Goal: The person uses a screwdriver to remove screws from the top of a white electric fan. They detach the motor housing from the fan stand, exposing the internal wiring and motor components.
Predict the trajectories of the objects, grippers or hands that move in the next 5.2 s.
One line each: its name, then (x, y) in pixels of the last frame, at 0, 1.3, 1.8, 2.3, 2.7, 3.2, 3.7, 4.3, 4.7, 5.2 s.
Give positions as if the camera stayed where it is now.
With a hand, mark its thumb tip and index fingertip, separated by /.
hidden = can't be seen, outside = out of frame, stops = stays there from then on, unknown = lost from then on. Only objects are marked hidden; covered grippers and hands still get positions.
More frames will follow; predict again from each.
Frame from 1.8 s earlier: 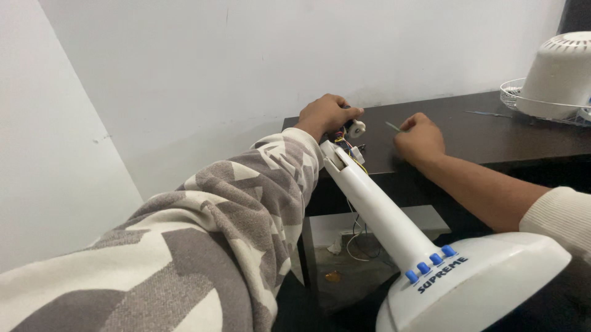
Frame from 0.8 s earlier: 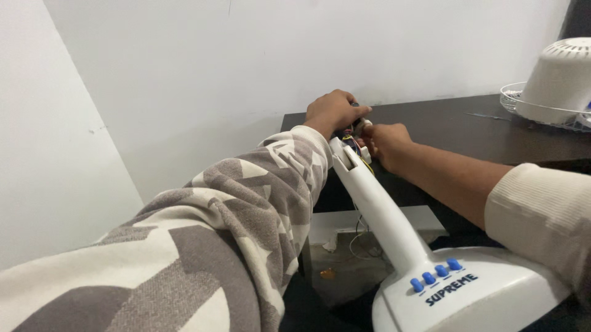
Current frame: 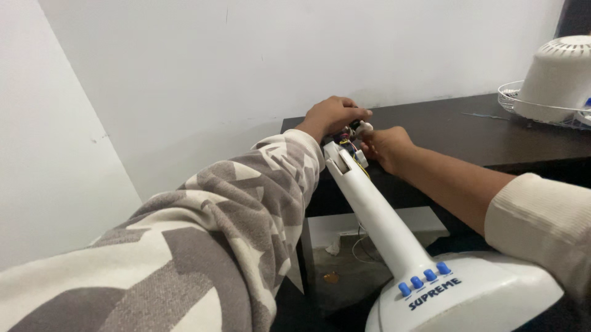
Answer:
left hand: (369, 117)/(356, 118) (357, 124)/(358, 112) (360, 122)/(358, 111) (358, 123)/(358, 115) (360, 123)/(359, 114) (360, 128)/(360, 114) stops
right hand: (363, 132)/(362, 137) (367, 131)/(369, 134) (370, 130)/(369, 133) (369, 127)/(371, 131) (369, 132)/(379, 129) (367, 134)/(387, 126) (369, 129)/(382, 128) (368, 130)/(370, 132) (365, 130)/(385, 124) (367, 129)/(379, 131)

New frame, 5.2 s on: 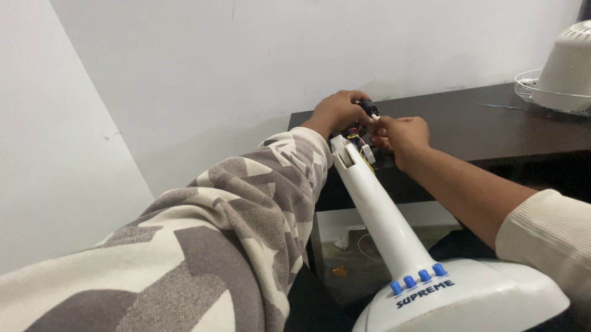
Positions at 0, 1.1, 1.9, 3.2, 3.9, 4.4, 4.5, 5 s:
right hand: (375, 123)/(388, 124) (375, 122)/(391, 121) (374, 123)/(390, 123) (377, 126)/(395, 120) (380, 120)/(391, 123) (485, 115)/(481, 112) (522, 112)/(521, 111) (549, 130)/(554, 131)

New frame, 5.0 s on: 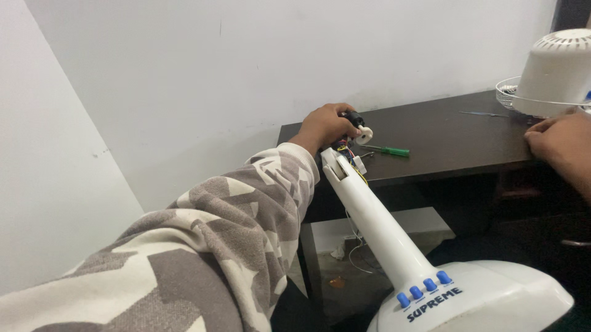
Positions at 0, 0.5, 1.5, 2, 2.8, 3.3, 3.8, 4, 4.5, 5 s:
right hand: (527, 137)/(531, 138) (536, 153)/(542, 166) (498, 154)/(523, 148) (493, 146)/(521, 149) (499, 143)/(508, 149) (500, 141)/(507, 147) (496, 139)/(512, 147) (497, 139)/(518, 145) (500, 138)/(521, 135) (487, 118)/(482, 136)

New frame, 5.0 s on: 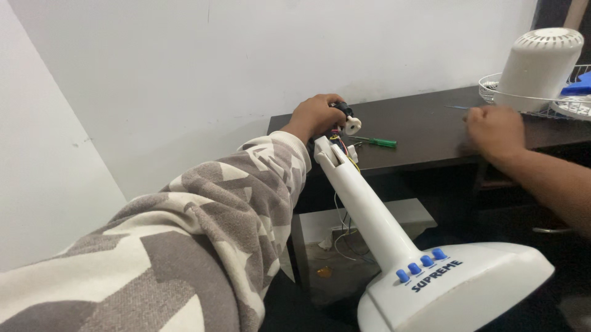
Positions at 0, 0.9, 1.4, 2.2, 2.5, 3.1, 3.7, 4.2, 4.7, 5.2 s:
white fan stand with blue buttons: (416, 260) (399, 264) (390, 264) (382, 268) (389, 265) stops
small white plastic disc: (352, 125) (353, 124) (353, 124) (356, 126) (358, 126) (371, 115) (395, 121) (396, 126) (436, 121) (484, 116)
left hand: (339, 124)/(344, 109) (340, 124)/(344, 106) (342, 123)/(346, 107) (345, 121)/(335, 92) (347, 120)/(335, 93) (345, 123)/(336, 97) (346, 123)/(345, 100) stops
right hand: (473, 109)/(467, 127) (356, 133)/(364, 128) (358, 132)/(364, 126) (359, 132)/(364, 124) (359, 131)/(364, 124) (372, 116)/(374, 106) (387, 125)/(400, 119) (399, 133)/(408, 138) (380, 126)/(386, 125) (384, 125)/(398, 133)

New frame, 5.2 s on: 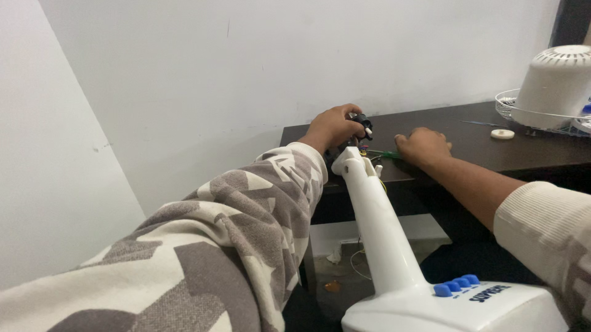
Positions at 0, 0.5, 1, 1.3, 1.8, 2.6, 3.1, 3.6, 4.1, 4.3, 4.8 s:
white fan stand with blue buttons: (404, 281) (404, 281) (404, 281) (404, 281) (404, 281) (404, 281) (376, 287) (357, 289) (322, 276) (298, 263) (372, 285)
metal fan motor with black gearbox: (356, 127) (357, 128) (356, 128) (354, 131) (353, 130) (355, 131) (356, 130) (365, 131) (376, 138) stops
green screwdriver: (388, 154) (388, 154) (388, 154) (382, 154) (381, 150) (391, 135) (403, 132) hidden hidden hidden hidden
left hand: (360, 136)/(359, 113) (360, 136)/(352, 104) (359, 136)/(348, 96) (360, 122)/(363, 112) (349, 117)/(354, 107) (360, 129)/(348, 106) (360, 136)/(354, 108) (368, 148)/(357, 101) (377, 154)/(352, 146) (365, 167)/(349, 147) (375, 163)/(344, 125)
right hand: (398, 140)/(412, 148) (405, 138)/(413, 151) (393, 140)/(403, 141) (387, 148)/(398, 146) (386, 150)/(398, 151) (398, 137)/(410, 136) (410, 144)/(398, 148) (348, 220)/(361, 244) (331, 213)/(331, 243) (314, 206)/(310, 231) (318, 246)/(321, 238)

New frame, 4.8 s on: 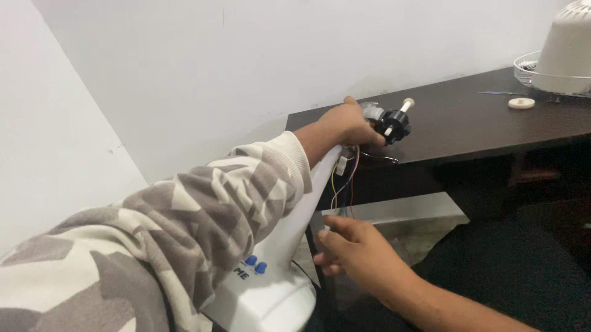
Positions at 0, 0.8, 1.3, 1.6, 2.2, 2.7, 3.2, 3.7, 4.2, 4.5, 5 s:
metal fan motor with black gearbox: (380, 122) (487, 46) (421, 121) (441, 134) (437, 163) (449, 187) (427, 153) (428, 153) (419, 149) (420, 147) (444, 142)
green screwdriver: hidden hidden (572, 166) (574, 157) (582, 119) (554, 122) (548, 102) (519, 89) (479, 113) (494, 115) (513, 125)
left hand: (380, 146)/(346, 108) (486, 100)/(464, 4) (431, 171)/(361, 70) (450, 191)/(382, 97) (454, 208)/(381, 113) (432, 194)/(395, 138) (445, 210)/(383, 111) (449, 211)/(388, 111) (441, 207)/(385, 107) (450, 194)/(390, 99) (481, 248)/(417, 90)
right hand: (322, 235)/(327, 226) (527, 202)/(509, 198) (581, 197)/(572, 180) outside/(589, 110) (507, 86)/(531, 32) (528, 69)/(558, 4) (515, 90)/outside (513, 83)/outside (470, 113)/(477, 21) (494, 104)/outside (540, 86)/outside

